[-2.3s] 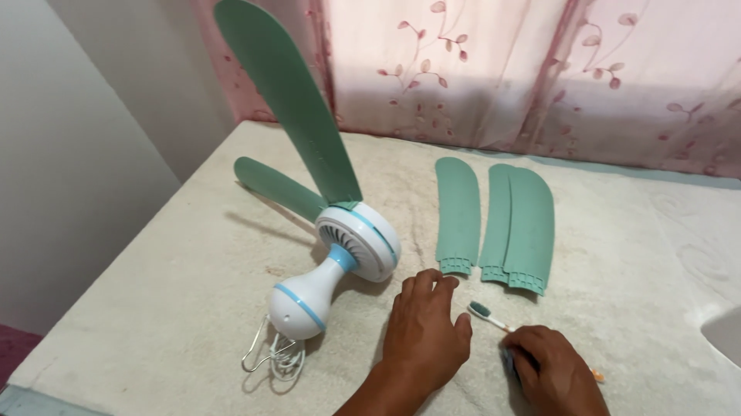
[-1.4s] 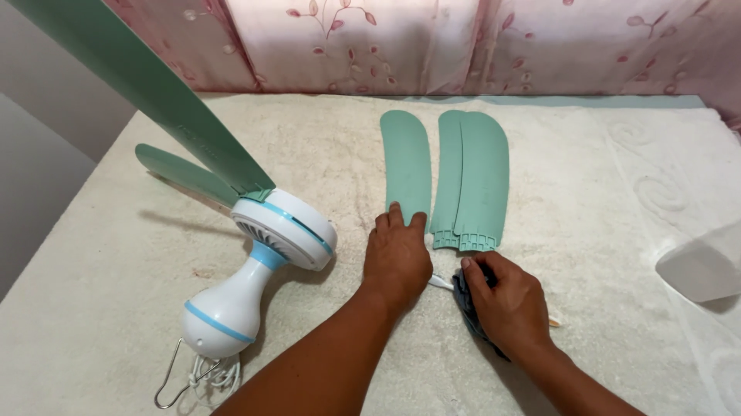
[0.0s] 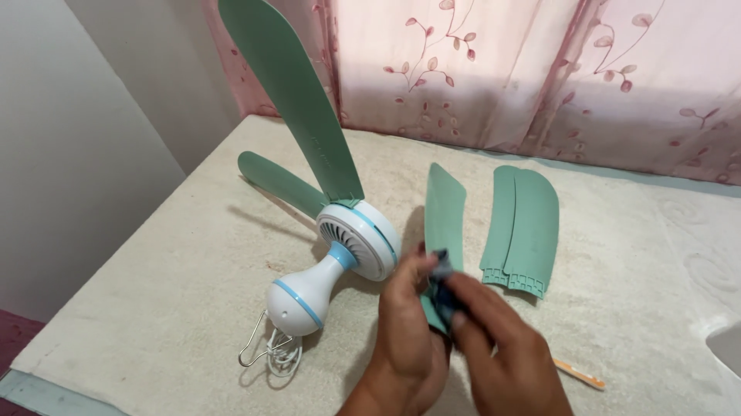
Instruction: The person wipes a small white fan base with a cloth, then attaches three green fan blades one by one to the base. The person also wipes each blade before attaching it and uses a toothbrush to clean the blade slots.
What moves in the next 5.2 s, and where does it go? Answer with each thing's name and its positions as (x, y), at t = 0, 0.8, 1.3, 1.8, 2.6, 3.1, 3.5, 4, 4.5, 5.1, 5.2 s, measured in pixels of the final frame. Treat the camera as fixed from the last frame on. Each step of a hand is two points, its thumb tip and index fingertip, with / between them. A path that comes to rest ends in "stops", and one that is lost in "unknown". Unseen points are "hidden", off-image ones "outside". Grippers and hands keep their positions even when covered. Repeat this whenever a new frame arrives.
green fan blade: (443, 240) (466, 227) (494, 233) (482, 227) (430, 127) (423, 141) (444, 126) (507, 155) (557, 223) (558, 224) (537, 217)
dark blue patterned cloth: (443, 289) (478, 268) (490, 326) (506, 397) (497, 246) (564, 244) (537, 282) (490, 185) (536, 72) (551, 69) (524, 98)
left hand: (425, 257)/(447, 250) (471, 263)/(476, 249) (476, 282)/(451, 255) (484, 270)/(503, 268) (467, 187)/(490, 183) (456, 185)/(480, 173) (484, 188)/(507, 180) (503, 190)/(551, 201) (582, 296)/(570, 276) (559, 297)/(554, 284) (552, 284)/(548, 267)
right hand: (458, 318)/(452, 278) (486, 262)/(478, 250) (490, 296)/(482, 286) (506, 291)/(485, 312) (513, 265)/(506, 234) (587, 210)/(554, 215) (533, 247)/(510, 250) (532, 241)/(505, 192) (558, 86)/(545, 51) (569, 79)/(559, 45) (542, 125)/(532, 74)

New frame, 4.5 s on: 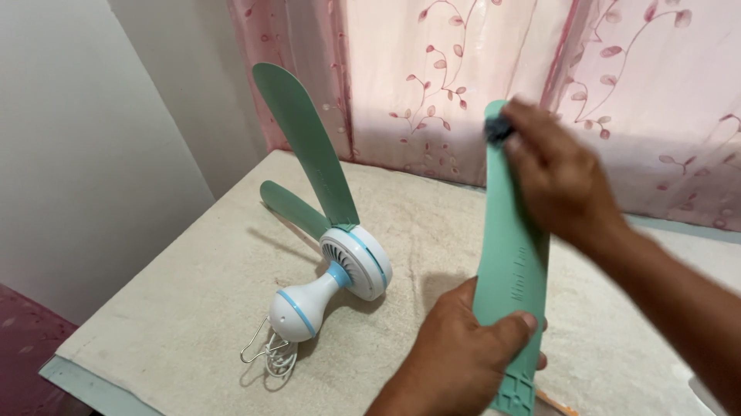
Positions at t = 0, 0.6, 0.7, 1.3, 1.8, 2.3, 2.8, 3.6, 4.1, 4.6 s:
green fan blade: (514, 254) (516, 255) (498, 249) (427, 200) (401, 188) (421, 180) (438, 201) (444, 206) (461, 179) (419, 200)
dark blue patterned cloth: (500, 129) (514, 127) (489, 150) (455, 282) (512, 331) (469, 277) (497, 292) (513, 325) (525, 311) (537, 298)
left hand: (528, 317)/(526, 302) (510, 317)/(513, 308) (504, 305)/(508, 293) (438, 241)/(461, 238) (424, 239)/(439, 237) (437, 236)/(464, 233) (452, 248)/(473, 248) (450, 238)/(466, 237) (477, 242)/(488, 229) (425, 224)/(441, 214)
right hand: (517, 142)/(509, 113) (527, 136)/(521, 108) (503, 172)/(497, 131) (475, 307)/(465, 267) (521, 295)/(510, 282) (456, 291)/(459, 247) (519, 257)/(488, 271) (528, 265)/(498, 294) (492, 263)/(475, 260) (562, 253)/(545, 246)

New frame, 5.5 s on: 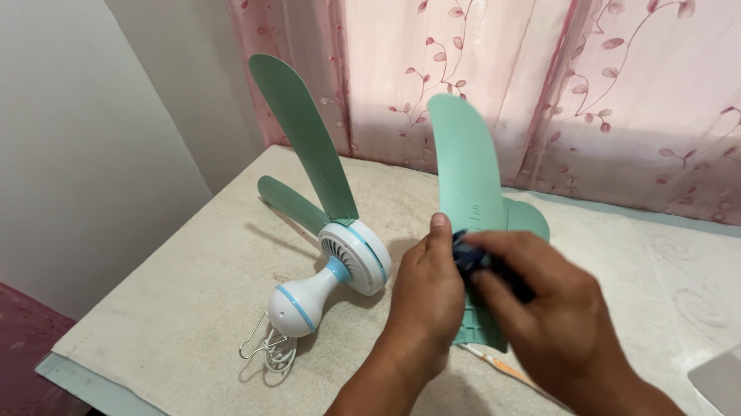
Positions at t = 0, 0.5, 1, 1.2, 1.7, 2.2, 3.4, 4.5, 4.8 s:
white and blue fan base with attached blades: (333, 273) (333, 273) (333, 273) (333, 273) (333, 273) (321, 273) (311, 266) stops
green fan blade: (472, 214) (480, 225) (483, 244) (502, 272) (513, 234) (490, 181) (509, 236) (498, 240) (500, 236)
dark blue patterned cloth: (475, 259) (484, 230) (482, 380) (481, 384) (478, 394) stops
left hand: (439, 219)/(482, 246) (449, 225)/(485, 264) (445, 263)/(456, 307) (463, 299)/(472, 338) (424, 312)/(425, 296) (373, 233)/(385, 234) (367, 249)/(368, 233) (384, 265)/(321, 216) (382, 264)/(320, 218)
right hand: (484, 275)/(479, 238) (487, 248)/(485, 217) (488, 368)/(496, 343) (472, 362)/(479, 342) (462, 315)/(449, 314) (417, 244)/(412, 244) (417, 263)/(413, 262) (404, 260)/(401, 261) (406, 261)/(401, 264)

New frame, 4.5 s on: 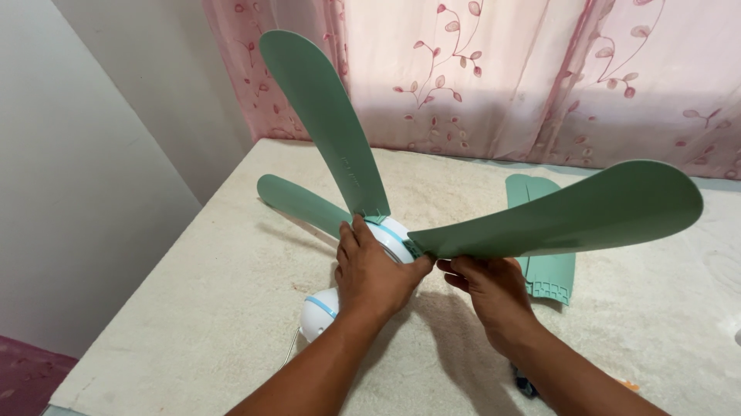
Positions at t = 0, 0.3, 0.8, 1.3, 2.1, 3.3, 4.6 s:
white and blue fan base with attached blades: (365, 277) (365, 277) (365, 278) (366, 277) (366, 276) (361, 282) (358, 185)
green fan blade: (556, 223) (555, 218) (558, 246) (568, 250) (574, 263) (563, 273) (421, 130)
left hand: (433, 264)/(351, 215) (430, 262)/(351, 218) (423, 265)/(351, 218) (425, 264)/(350, 221) (416, 256)/(351, 223) (395, 311)/(338, 246) (375, 177)/(370, 178)
right hand: (450, 254)/(444, 255) (451, 255)/(443, 258) (435, 261)/(430, 266) (434, 266)/(426, 268) (430, 267)/(423, 276) (416, 262)/(417, 277) (365, 253)/(386, 216)

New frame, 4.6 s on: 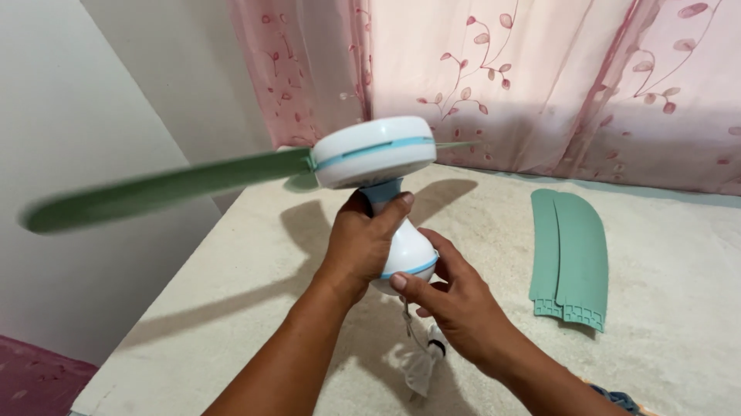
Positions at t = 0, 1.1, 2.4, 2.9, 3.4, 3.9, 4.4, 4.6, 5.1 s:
white and blue fan base with attached blades: (387, 202) (407, 250) (419, 265) stops
green fan blade: (446, 146) (463, 194) (468, 197) stops
green fan blade: (582, 260) (582, 260) (582, 260) (582, 260) (602, 269) (622, 280) (569, 297) (565, 304) (646, 317)
dark blue patterned cloth: (616, 401) (616, 401) (592, 408) (706, 346) (707, 346) (711, 346) (681, 354) (681, 345) (688, 320)
left hand: (407, 197)/(400, 195) (415, 262)/(402, 252) (574, 375)/(545, 350) (668, 363)/(617, 312) (635, 340)/(620, 304) (609, 342)/(600, 299) (605, 347)/(568, 309) (594, 356)/(566, 315) (644, 401)/(643, 340)
right hand: (396, 273)/(414, 235) (396, 314)/(426, 267) (586, 399)/(579, 373) (671, 380)/(695, 334) (672, 386)/(679, 347) (674, 382)/(689, 337) (684, 345)/(672, 341) (707, 343)/(690, 337) (682, 337)/(665, 283)

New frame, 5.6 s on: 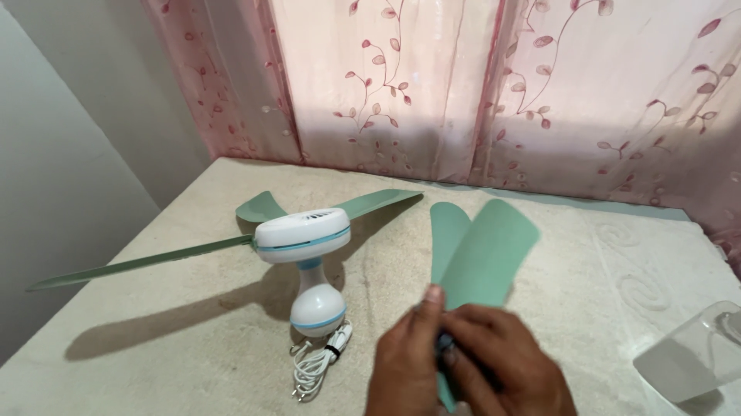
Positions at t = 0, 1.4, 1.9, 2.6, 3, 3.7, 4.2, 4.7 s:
green fan blade: (477, 289) (461, 257) (480, 269) (483, 277) (478, 258) (456, 261) (501, 242) (466, 265)
dark blue patterned cloth: (446, 347) (416, 298) (499, 199) (536, 203) (449, 274) (446, 329) hidden hidden
left hand: (434, 293)/(459, 312) (394, 250)/(439, 290) (424, 267)/(449, 313) (427, 271)/(451, 323) (417, 262)/(434, 318) (417, 275)/(439, 280) (498, 348)/(478, 294) (446, 268)/(469, 267)
right hand: (454, 356)/(449, 321) (429, 332)/(416, 282) (514, 231)/(514, 191) (546, 225)/(546, 200) (474, 294)/(467, 258) (443, 333)/(443, 290) (483, 264)/(468, 279) (474, 276)/(458, 305)

